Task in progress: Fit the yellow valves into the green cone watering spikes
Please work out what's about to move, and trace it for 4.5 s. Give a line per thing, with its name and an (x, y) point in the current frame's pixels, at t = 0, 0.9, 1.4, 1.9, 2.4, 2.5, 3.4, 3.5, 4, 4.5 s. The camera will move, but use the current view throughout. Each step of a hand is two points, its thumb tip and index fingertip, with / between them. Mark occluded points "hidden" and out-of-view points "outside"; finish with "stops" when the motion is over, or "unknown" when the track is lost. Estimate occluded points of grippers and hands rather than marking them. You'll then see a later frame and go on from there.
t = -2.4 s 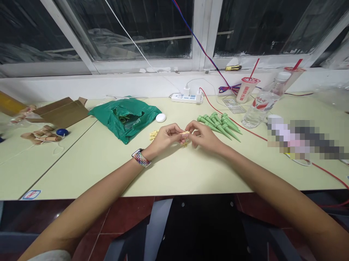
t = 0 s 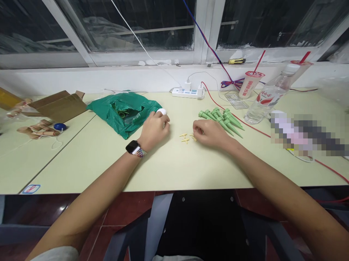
small yellow valve: hidden (169, 128) (187, 129) (185, 129) (185, 128) (185, 128) (188, 137) (189, 138) (188, 139) (188, 135)
left hand: (167, 123)/(170, 124) (171, 127)/(170, 126) (187, 130)/(189, 129) (190, 132)/(188, 130) (190, 130)/(188, 128) (190, 129)/(188, 129) (188, 137)/(191, 137) (189, 138)/(191, 138) (190, 141)/(190, 141) (189, 136)/(187, 137)
right hand: (197, 132)/(197, 134) (197, 128)/(195, 131) (190, 127)/(194, 133) (187, 126)/(192, 135) (186, 126)/(194, 136) (186, 126)/(193, 136) (189, 137)/(191, 144) (189, 139)/(193, 145) (188, 144)/(195, 149) (188, 137)/(193, 139)

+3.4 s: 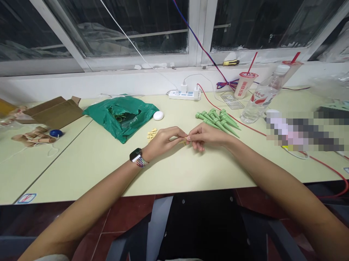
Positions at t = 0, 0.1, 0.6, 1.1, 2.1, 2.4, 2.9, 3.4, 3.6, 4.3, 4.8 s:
small yellow valve: (185, 139) (186, 140) (186, 141) (185, 137) (184, 132) (184, 131) (184, 130) (183, 130) (184, 131) (191, 133) hidden
left hand: (186, 140)/(188, 139) (186, 140)/(188, 140) (187, 143)/(187, 143) (186, 138)/(184, 139) (184, 134)/(182, 133) (184, 133)/(182, 132) (184, 133)/(182, 133) (184, 132)/(181, 131) (184, 133)/(182, 132) (182, 135)/(183, 136) (182, 135)/(183, 137)
right hand: (185, 139)/(189, 145) (186, 142)/(190, 147) (186, 146)/(193, 150) (185, 139)/(191, 141) (185, 132)/(187, 136) (187, 128)/(189, 137) (183, 133)/(186, 127) (185, 132)/(188, 129) (185, 133)/(189, 131) (194, 134)/(192, 134) (193, 135)/(189, 137)

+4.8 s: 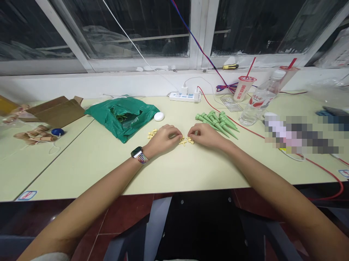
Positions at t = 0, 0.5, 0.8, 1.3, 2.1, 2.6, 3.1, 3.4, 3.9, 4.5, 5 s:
small yellow valve: hidden hidden hidden hidden hidden (161, 123) (180, 122) (191, 128) (188, 130) (187, 131) (185, 129)
left hand: (182, 136)/(182, 138) (183, 141)/(186, 138) (181, 139)/(184, 134) (158, 130)/(158, 130) (155, 132)/(156, 129) (161, 126)/(160, 126) (182, 123)/(181, 124) (191, 127)/(191, 129) (188, 135)/(187, 130) (186, 134)/(187, 135) (187, 130)/(184, 137)
right hand: (192, 136)/(188, 138) (189, 141)/(188, 140) (189, 137)/(188, 137) (193, 129)/(192, 134) (191, 130)/(192, 137) (190, 127)/(189, 133) (184, 131)/(184, 125) (190, 131)/(194, 132) (191, 126)/(194, 133) (188, 129)/(194, 137) (186, 127)/(191, 137)

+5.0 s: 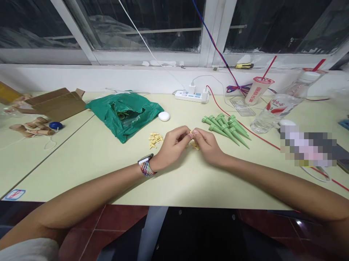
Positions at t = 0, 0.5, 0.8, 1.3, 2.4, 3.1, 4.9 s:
left hand: (194, 134)/(190, 142) (192, 130)/(181, 142) (189, 131)/(190, 129) (189, 128)/(182, 137) (187, 126)/(176, 140) (181, 127)/(178, 134) unknown
right hand: (193, 131)/(198, 143) (195, 139)/(199, 141) (191, 125)/(196, 136) (187, 131)/(193, 139) (190, 134)/(194, 136) (194, 135)/(197, 135) unknown

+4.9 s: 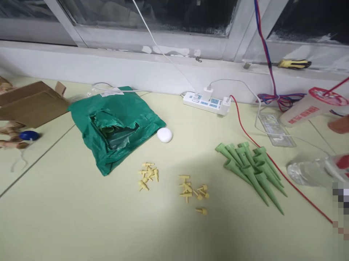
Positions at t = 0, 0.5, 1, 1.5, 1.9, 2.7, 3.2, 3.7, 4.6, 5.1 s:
small yellow valve: hidden hidden hidden hidden (147, 190) (209, 180) (215, 184) (212, 186) (210, 189) (210, 184)

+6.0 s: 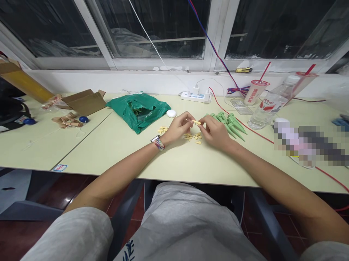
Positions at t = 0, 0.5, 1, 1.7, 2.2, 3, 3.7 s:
small yellow valve: hidden hidden hidden hidden hidden (163, 125) (198, 120)
left hand: (196, 122)/(194, 123) (185, 125)/(185, 126) (184, 128)/(185, 128) (189, 136)/(191, 137) (172, 123)/(174, 124) (163, 127)/(164, 126) (198, 124)/(205, 119)
right hand: (200, 126)/(200, 126) (200, 131)/(198, 132) (200, 132)/(199, 133) (196, 140)/(194, 139) (198, 135)/(194, 134) (199, 131)/(196, 133) (197, 122)/(201, 122)

